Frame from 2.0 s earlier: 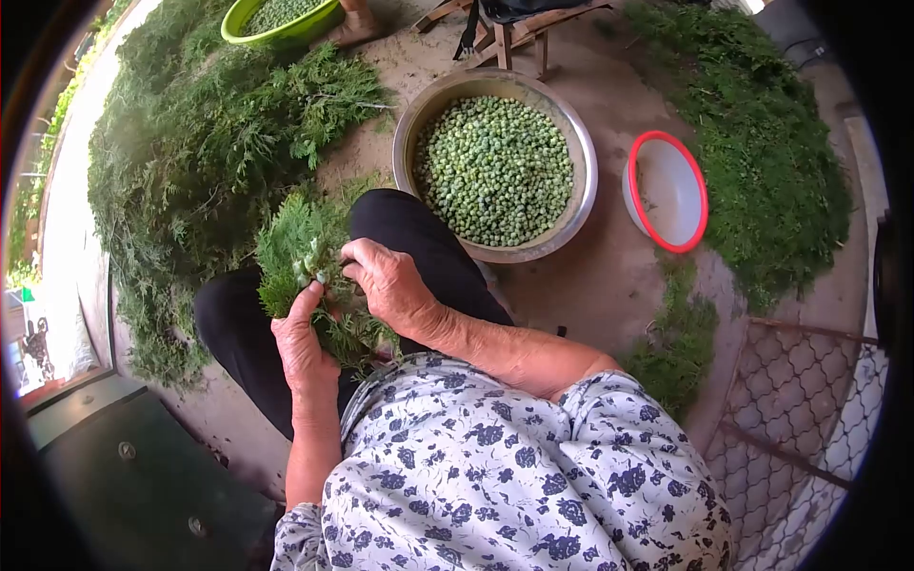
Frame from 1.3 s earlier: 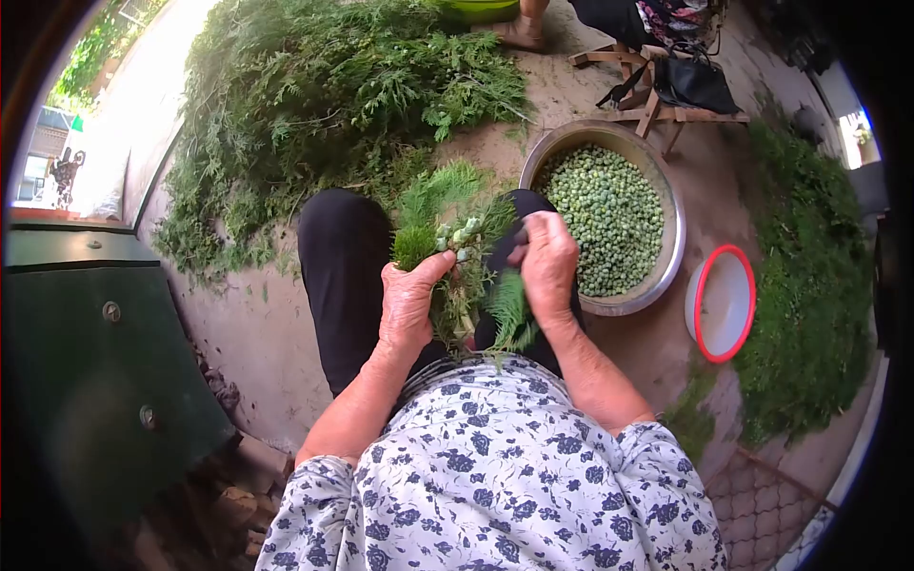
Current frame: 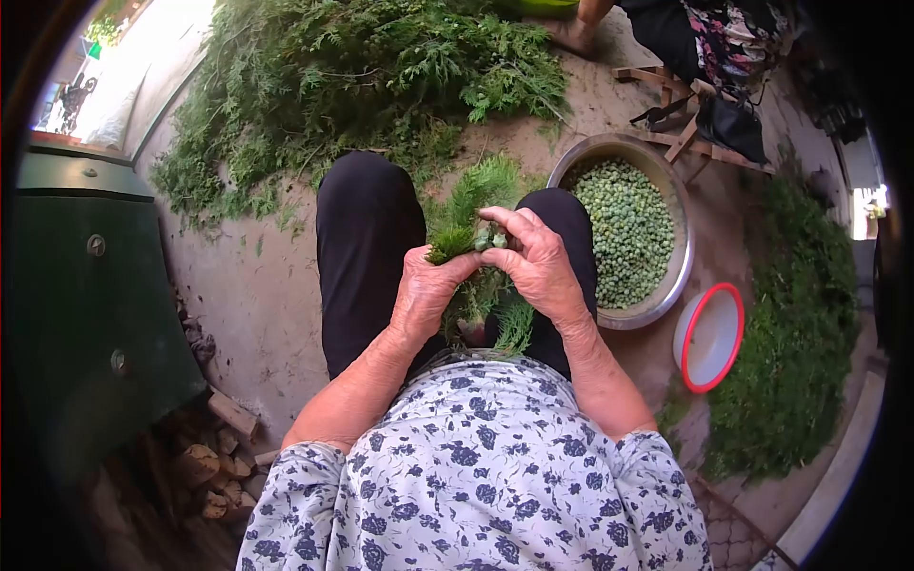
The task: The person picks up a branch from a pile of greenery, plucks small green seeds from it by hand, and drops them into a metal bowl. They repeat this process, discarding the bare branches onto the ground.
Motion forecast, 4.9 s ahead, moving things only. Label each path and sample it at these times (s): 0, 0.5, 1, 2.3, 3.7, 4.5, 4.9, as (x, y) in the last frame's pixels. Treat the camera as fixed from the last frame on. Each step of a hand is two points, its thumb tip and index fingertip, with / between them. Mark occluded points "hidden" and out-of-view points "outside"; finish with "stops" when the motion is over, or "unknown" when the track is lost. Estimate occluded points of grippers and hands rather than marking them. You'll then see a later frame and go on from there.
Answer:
leafy green cypress branch: (474, 240) (469, 242) (471, 240) (472, 231) (463, 233) (468, 227) (430, 214)
left hand: (482, 254)/(483, 242) (476, 257)/(480, 249) (481, 251)/(486, 239) (473, 240)/(468, 245) (468, 231)/(469, 232) (468, 230)/(466, 223) (412, 195)/(431, 196)
right hand: (491, 253)/(492, 218) (483, 259)/(483, 234) (505, 227)/(499, 226) (635, 216)/(636, 205) (488, 241)/(484, 231) (470, 254)/(473, 239) (630, 219)/(637, 205)

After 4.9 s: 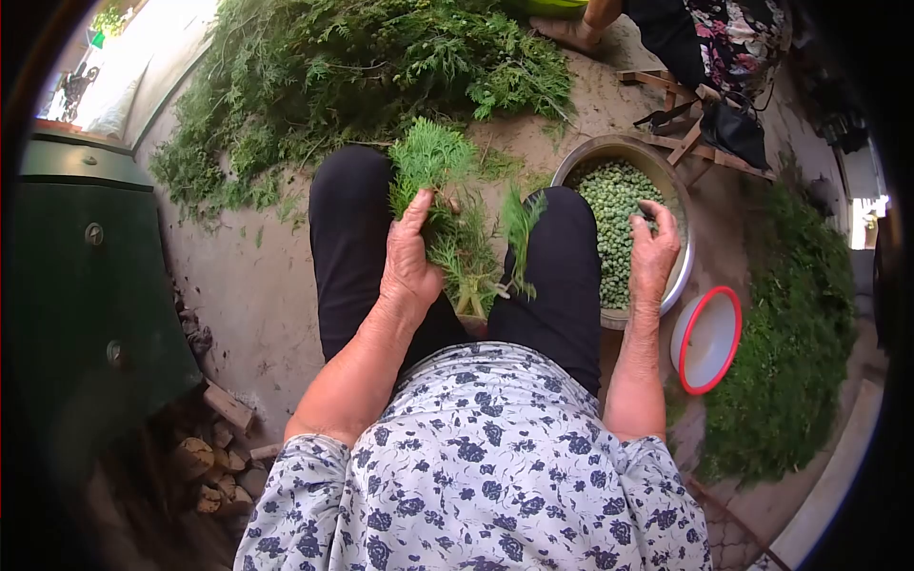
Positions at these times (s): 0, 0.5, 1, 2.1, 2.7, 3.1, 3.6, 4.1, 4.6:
leafy green cypress branch: (440, 207) (444, 203) (344, 149) (276, 204) hidden hidden hidden hidden hidden
forked cypress branch with seed clusters: hidden hidden hidden hidden hidden (401, 56) (421, 63) (383, 24) (488, 53)
left hand: (423, 187)/(440, 189) (410, 186)/(433, 180) (335, 171)/(344, 145) (253, 202)/(252, 193) (346, 134)/(346, 129) (369, 63)/(373, 55) (395, 112)/(389, 109) (359, 117)/(365, 111) (460, 235)/(466, 191)
right hand: (636, 219)/(643, 205) (560, 241)/(563, 205) (521, 212)/(519, 185) (498, 163)/(495, 143) (495, 162)/(495, 140) (510, 135)/(512, 123) (502, 149)/(505, 127) (507, 157)/(508, 141) (559, 82)/(544, 95)

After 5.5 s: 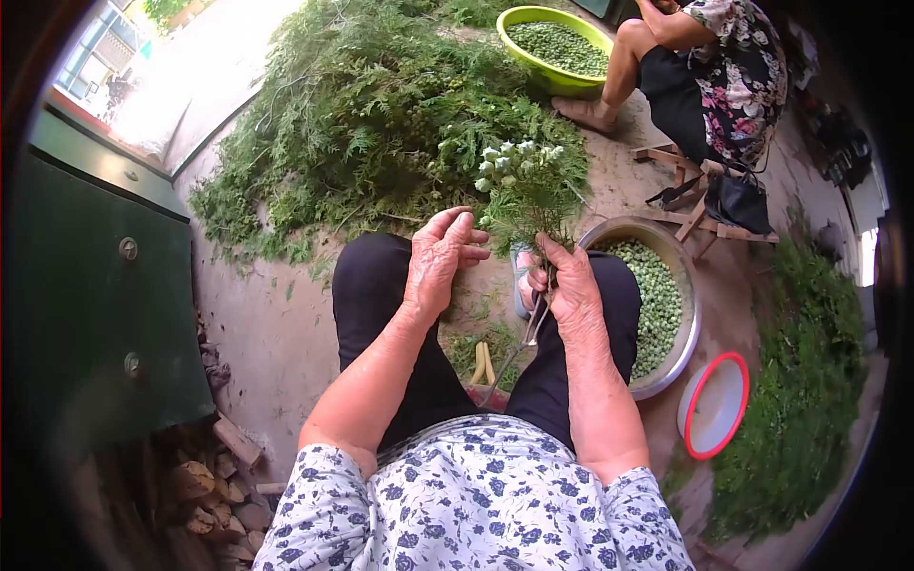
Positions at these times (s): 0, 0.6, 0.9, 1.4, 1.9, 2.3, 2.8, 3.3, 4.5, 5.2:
forked cypress branch with seed clusters: (528, 207) (486, 222) (506, 223) (501, 221) (483, 222) (476, 229) (459, 228) (473, 240) (495, 242) (500, 237)
left hand: (471, 218)/(470, 212) (457, 223)/(460, 232) (427, 211)/(437, 219) (556, 250)/(556, 252) (469, 199)/(473, 203) (491, 256)/(479, 251) (494, 248)/(483, 233) (503, 275)/(499, 255) (527, 270)/(523, 260) (530, 273)/(529, 258)
right hand: (544, 234)/(543, 241) (510, 248)/(515, 246) (525, 240)/(528, 248) (527, 247)/(518, 245) (479, 271)/(493, 231) (492, 293)/(490, 283) (551, 254)/(542, 241) (504, 254)/(515, 238) (545, 235)/(547, 236) (552, 228)/(551, 229)

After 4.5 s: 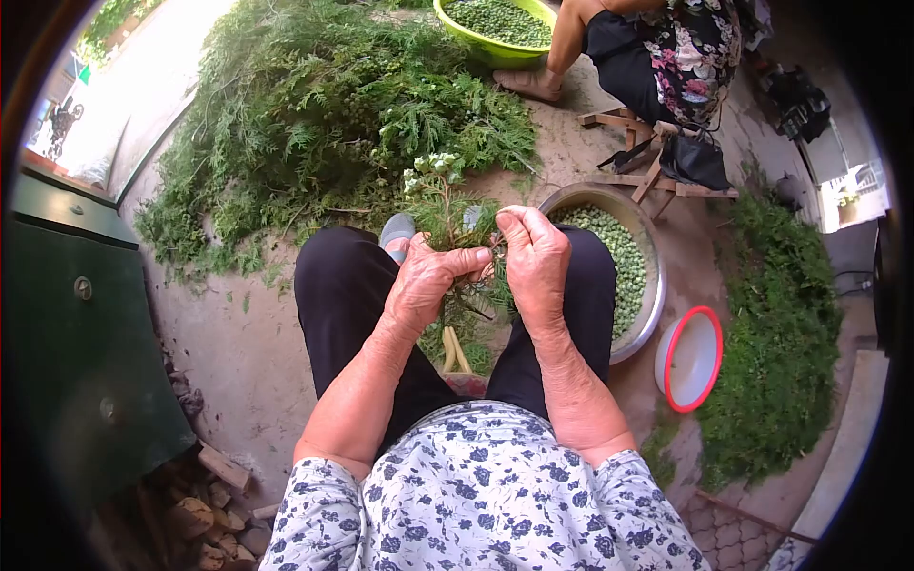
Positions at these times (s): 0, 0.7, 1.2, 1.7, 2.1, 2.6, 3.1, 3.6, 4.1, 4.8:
forked cypress branch with seed clusters: (451, 226) (456, 220) (427, 230) (446, 231) (466, 239) (467, 240) (480, 252) (478, 245) (473, 252) (484, 275)
left hand: (489, 252)/(484, 241) (493, 255)/(489, 238) (464, 243)/(455, 250) (485, 255)/(474, 252) (494, 265)/(485, 249) (502, 283)/(501, 269) (509, 302)/(504, 287) (489, 256)/(485, 244) (469, 256)/(468, 240) (479, 274)/(477, 259)
right hand: (504, 212)/(507, 213) (511, 204)/(509, 205) (653, 233)/(659, 218) (548, 244)/(542, 232) (509, 260)/(503, 256) (657, 246)/(663, 231) (497, 258)/(495, 248) (495, 257)/(495, 257) (499, 264)/(497, 263) (495, 257)/(492, 244)

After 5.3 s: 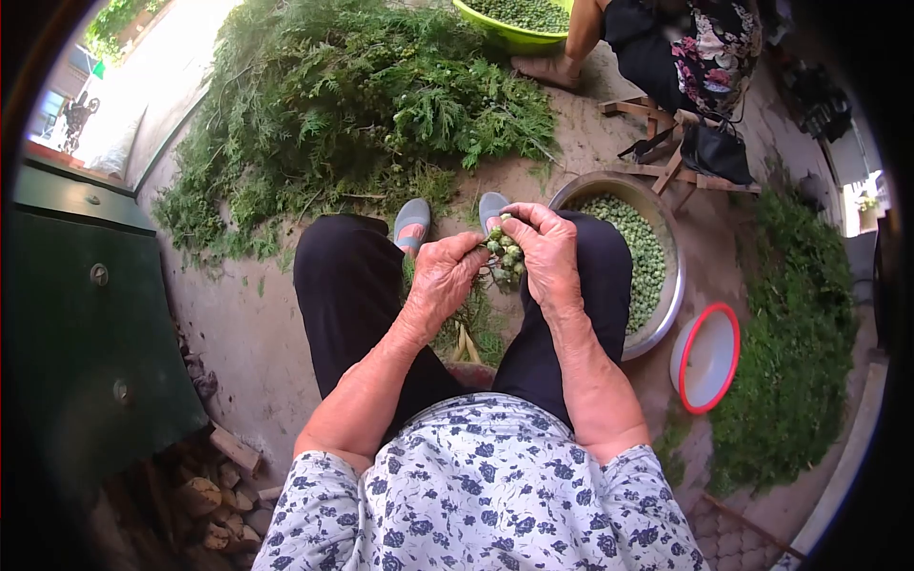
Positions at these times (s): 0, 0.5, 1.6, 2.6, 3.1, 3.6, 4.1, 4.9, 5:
forked cypress branch with seed clusters: (496, 257) (475, 106) (425, 96) (436, 80) (437, 89) stops
left hand: (488, 255)/(487, 245) (463, 107)/(464, 97) (434, 81)/(432, 84) (431, 67)/(428, 71) (428, 79)/(425, 82) (431, 69)/(430, 70) (418, 70)/(421, 71) (433, 79)/(430, 80) (435, 78)/(431, 81)
right hand: (501, 224)/(500, 213) (520, 59)/(518, 49) (425, 57)/(436, 71) (447, 43)/(444, 58) (452, 56)/(441, 67) (459, 52)/(443, 67) (457, 41)/(436, 46) (447, 61)/(433, 60) (448, 62)/(436, 59)

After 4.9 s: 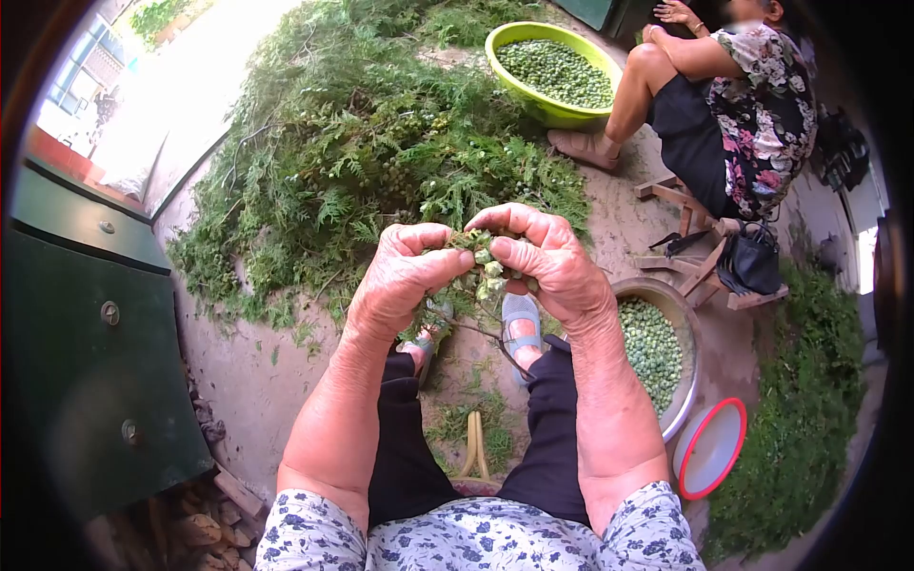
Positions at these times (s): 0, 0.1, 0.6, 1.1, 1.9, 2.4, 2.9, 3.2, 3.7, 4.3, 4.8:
forked cypress branch with seed clusters: (471, 271) (471, 271) (474, 267) (479, 256) (472, 261) (465, 266) (466, 263) (470, 269) (466, 264) (474, 285) (455, 279)
handful of small green seeds: hidden hidden hidden (534, 264) (529, 268) (526, 271) (520, 226) (516, 261) (522, 231) (525, 264) (600, 248)
left hand: (470, 259)/(467, 258) (473, 257)/(469, 259) (477, 254)/(471, 254) (479, 236)/(470, 247) (480, 236)/(472, 239) (460, 234)/(458, 228) (475, 238)/(472, 239) (484, 247)/(480, 247) (476, 244)/(472, 243) (485, 258)/(485, 255) (459, 211)/(465, 226)
right hand: (491, 241)/(473, 228) (491, 238)/(476, 224) (491, 222)/(481, 224) (522, 197)/(513, 199) (489, 221)/(492, 220) (516, 205)/(495, 217) (488, 229)/(487, 219) (502, 212)/(495, 221) (495, 220)/(499, 209) (519, 227)/(502, 224) (597, 219)/(588, 207)

